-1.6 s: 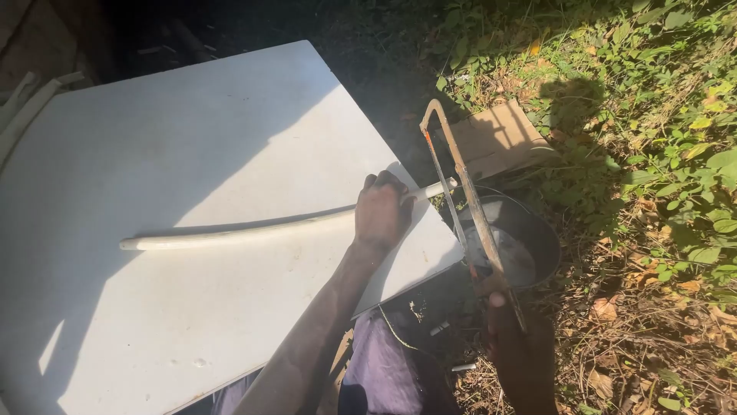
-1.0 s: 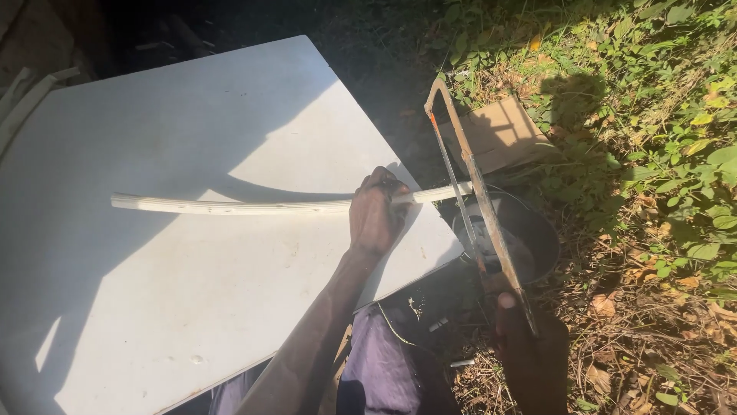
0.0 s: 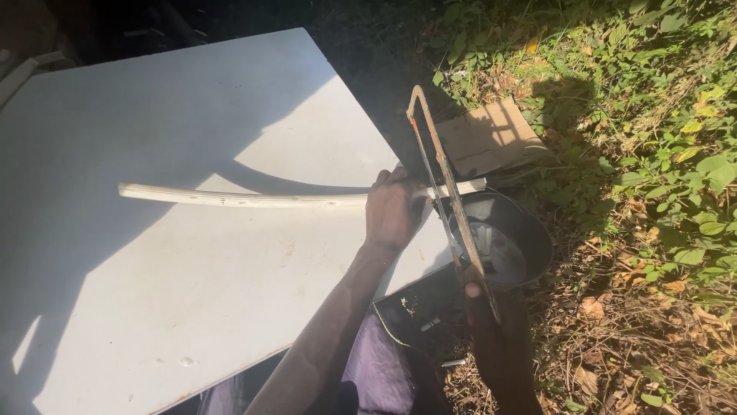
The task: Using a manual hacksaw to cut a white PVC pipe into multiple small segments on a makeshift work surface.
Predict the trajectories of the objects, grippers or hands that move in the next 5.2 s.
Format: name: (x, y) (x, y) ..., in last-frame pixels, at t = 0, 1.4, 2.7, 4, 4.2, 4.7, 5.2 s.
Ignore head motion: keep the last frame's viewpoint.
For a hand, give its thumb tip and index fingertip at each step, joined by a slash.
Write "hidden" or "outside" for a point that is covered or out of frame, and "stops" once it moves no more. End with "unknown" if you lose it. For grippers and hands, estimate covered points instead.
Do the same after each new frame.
rusty metal hacksaw: (454, 198) (454, 203) (448, 174) (462, 221) (453, 182) (447, 176) (450, 188)
long curved white PVC pipe: (303, 202) (301, 198) (298, 208) (287, 217) (291, 214) (294, 213) (288, 222)
left hand: (415, 197)/(425, 204) (424, 199)/(413, 211) (430, 209)/(430, 203) (435, 208)/(425, 210) (427, 207)/(425, 208) (435, 211)/(428, 212) (431, 212)/(430, 206)
right hand: (471, 287)/(476, 334) (470, 289)/(477, 334) (460, 245)/(457, 277) (490, 307)/(500, 353) (479, 251)/(477, 262) (462, 236)/(453, 254) (470, 249)/(458, 285)

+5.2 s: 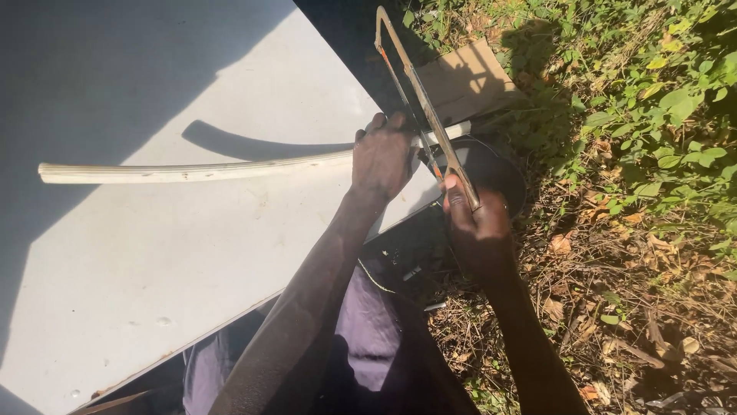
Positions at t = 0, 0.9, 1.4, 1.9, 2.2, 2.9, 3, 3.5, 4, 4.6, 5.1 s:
rusty metal hacksaw: (432, 118) (432, 133) (448, 145) (433, 126) (432, 119) (438, 139) (422, 102) (419, 99) (411, 98) (422, 106) (420, 108)
long curved white PVC pipe: (258, 169) (249, 166) (258, 160) (256, 155) (257, 156) (260, 150) (250, 157) (248, 151) (246, 148) (253, 146) (258, 148)
left hand: (411, 150)/(410, 144) (398, 135)/(405, 141) (410, 142)/(408, 146) (408, 144)/(409, 140) (408, 139)/(405, 138) (406, 138)/(407, 136) (402, 135)/(407, 135) (401, 131)/(402, 136) (401, 130)/(401, 126) (397, 134)/(398, 127) (401, 138)/(402, 129)
right hand: (454, 182)/(443, 220) (456, 218)/(466, 256) (473, 231)/(486, 271) (465, 206)/(459, 247) (459, 201)/(453, 242) (466, 224)/(482, 263) (442, 162)/(440, 200) (440, 165)/(442, 205) (449, 194)/(447, 242) (444, 163)/(440, 210) (440, 161)/(444, 200)

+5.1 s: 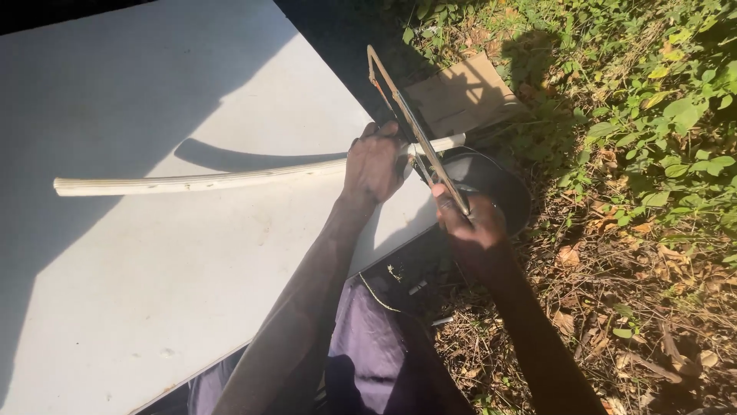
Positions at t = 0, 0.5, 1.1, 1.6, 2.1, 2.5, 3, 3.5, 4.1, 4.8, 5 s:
rusty metal hacksaw: (419, 136) (419, 136) (432, 146) (427, 150) (430, 147) (423, 154) (415, 143) (388, 145) (373, 142) (382, 134) (358, 143)
long curved white PVC pipe: (263, 176) (261, 176) (270, 185) (269, 187) (272, 188) (262, 194) (268, 190) (242, 205) (144, 226) (138, 218) (150, 228)
left hand: (402, 162)/(402, 154) (400, 160)/(403, 152) (404, 157)/(403, 151) (403, 155)/(401, 153) (402, 154)/(402, 152) (397, 151)/(395, 149) (395, 154)/(394, 153) (366, 163)/(363, 171) (270, 150)/(263, 137) (263, 152)/(256, 127) (272, 159)/(276, 157)
right hand: (440, 186)/(446, 225) (448, 193)/(449, 235) (467, 206)/(467, 255) (479, 265)/(486, 291) (480, 229)/(474, 281) (462, 216)/(463, 262) (444, 230)/(447, 229) (419, 214)/(429, 253) (404, 217)/(387, 221) (402, 192)/(393, 213) (384, 234)/(392, 274)

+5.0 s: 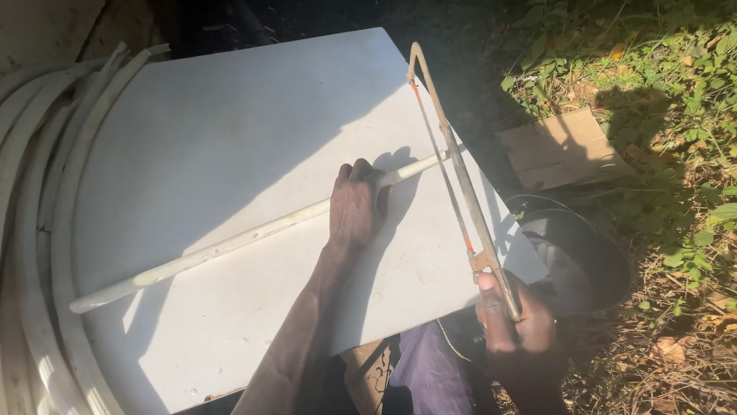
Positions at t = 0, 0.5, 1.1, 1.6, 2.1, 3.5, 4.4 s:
rusty metal hacksaw: (464, 184) (422, 202) (424, 226) (418, 194) (398, 190) (397, 200) (397, 200)
long curved white PVC pipe: (271, 228) (264, 233) (267, 226) (241, 238) (234, 246) (279, 230) (278, 230)
left hand: (381, 187)/(385, 185) (386, 186)/(381, 179) (380, 187)/(380, 183) (392, 192)/(391, 184) (377, 193)/(382, 186) (376, 202)/(378, 204) (377, 203)/(374, 208)
right hand: (488, 281)/(488, 322) (459, 297)/(453, 326) (462, 328)/(450, 336) (442, 254)/(456, 291) (424, 257)/(433, 252) outside (580, 378)/(572, 376)

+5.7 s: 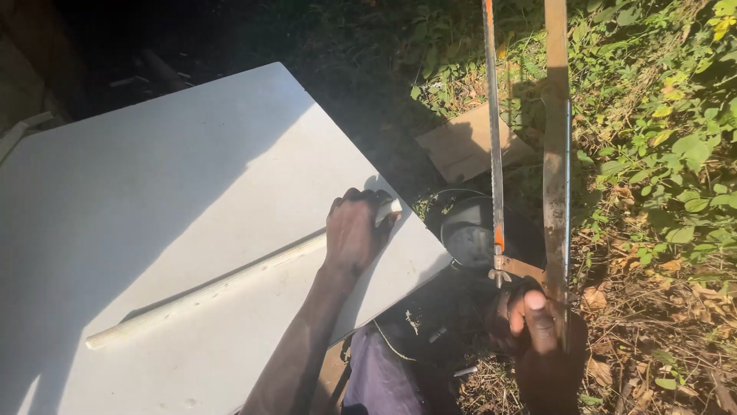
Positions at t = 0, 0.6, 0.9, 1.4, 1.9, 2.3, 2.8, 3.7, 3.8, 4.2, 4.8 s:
rusty metal hacksaw: (550, 156) (506, 228) (485, 216) (465, 221) (453, 224) (444, 223) (443, 226) (439, 226) (438, 225) (441, 224) (448, 226)
long curved white PVC pipe: (245, 274) (281, 299) (311, 254) (328, 253) (336, 245) (330, 251) (327, 250) stops
left hand: (393, 214)/(388, 206) (398, 235)/(397, 237) (415, 229)/(420, 230) (410, 230)/(416, 228) (425, 223)/(410, 238) (420, 228)/(416, 222) (425, 229)/(413, 232) (418, 221)/(414, 224) (418, 220)/(421, 208) (416, 223)/(415, 215) (419, 224)/(416, 212)
right hand: (535, 296)/(517, 339) (526, 335)/(532, 387) (509, 329)/(495, 306) (490, 322)/(469, 311) (479, 312)/(464, 328) (476, 312)/(460, 317) (479, 311)/(468, 337) (466, 331)/(465, 309) (466, 316)/(467, 335) (478, 325)/(471, 309) (477, 309)/(494, 356)

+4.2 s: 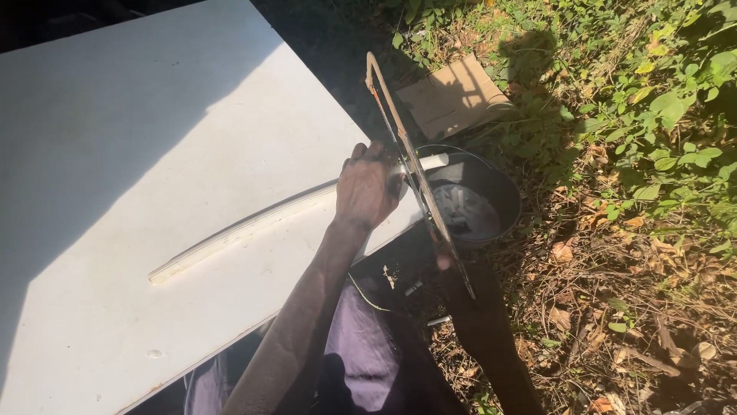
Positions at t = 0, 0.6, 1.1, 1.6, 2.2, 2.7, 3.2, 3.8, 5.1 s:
rusty metal hacksaw: (418, 175) (425, 177) (435, 188) (434, 182) (421, 158) (420, 151) (437, 182) (439, 181) (440, 149)
long curved white PVC pipe: (295, 209) (296, 207) (298, 207) (299, 207) (303, 205) (303, 207) (305, 205) (297, 215) (311, 211)
left hand: (393, 175)/(391, 167) (396, 176)/(393, 164) (396, 176)/(396, 164) (394, 178)/(396, 170) (396, 180)/(400, 168) (401, 185)/(404, 175) (400, 183)/(394, 178) (410, 181)/(405, 182) (423, 186)/(398, 194)
right hand: (451, 277)/(445, 261) (451, 262)/(465, 305) (464, 276)/(473, 327) (477, 284)/(461, 264) (452, 230)/(451, 273) (443, 215)/(451, 248) (468, 248)/(465, 308) (471, 297)/(472, 276) (482, 221)/(479, 255)

